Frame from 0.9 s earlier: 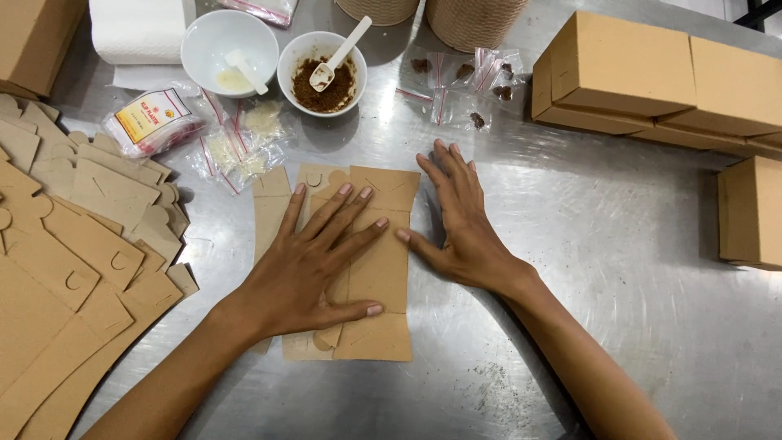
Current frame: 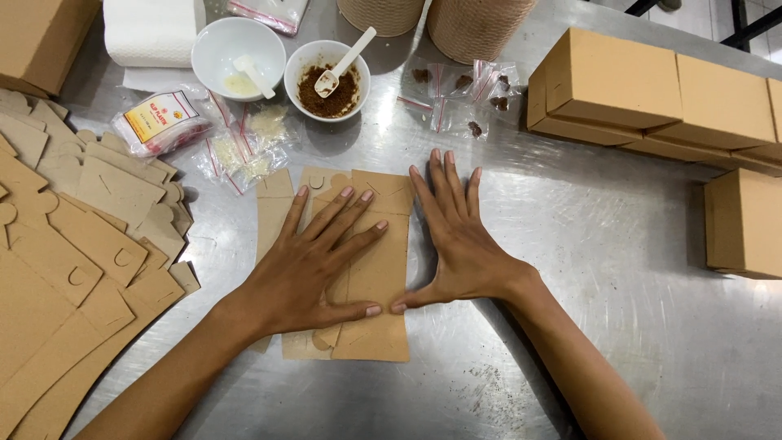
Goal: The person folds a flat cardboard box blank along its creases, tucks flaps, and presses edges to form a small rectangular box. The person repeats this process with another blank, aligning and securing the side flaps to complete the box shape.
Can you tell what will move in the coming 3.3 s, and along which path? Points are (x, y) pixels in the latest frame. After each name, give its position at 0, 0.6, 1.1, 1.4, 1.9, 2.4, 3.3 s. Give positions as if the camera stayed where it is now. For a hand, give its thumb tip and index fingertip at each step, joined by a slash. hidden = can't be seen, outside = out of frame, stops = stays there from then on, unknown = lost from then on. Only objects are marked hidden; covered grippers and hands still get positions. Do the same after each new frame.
left hand: (380, 312)/(389, 224) (380, 313)/(388, 222) (380, 313)/(388, 224) (379, 312)/(388, 224) (380, 314)/(385, 225) (280, 228)/(277, 205) (334, 245)/(310, 190)
right hand: (392, 314)/(412, 167) (394, 240)/(412, 167) (392, 263)/(409, 168) (395, 313)/(408, 170) (388, 276)/(408, 169) (403, 216)/(408, 172) (391, 230)/(383, 189)

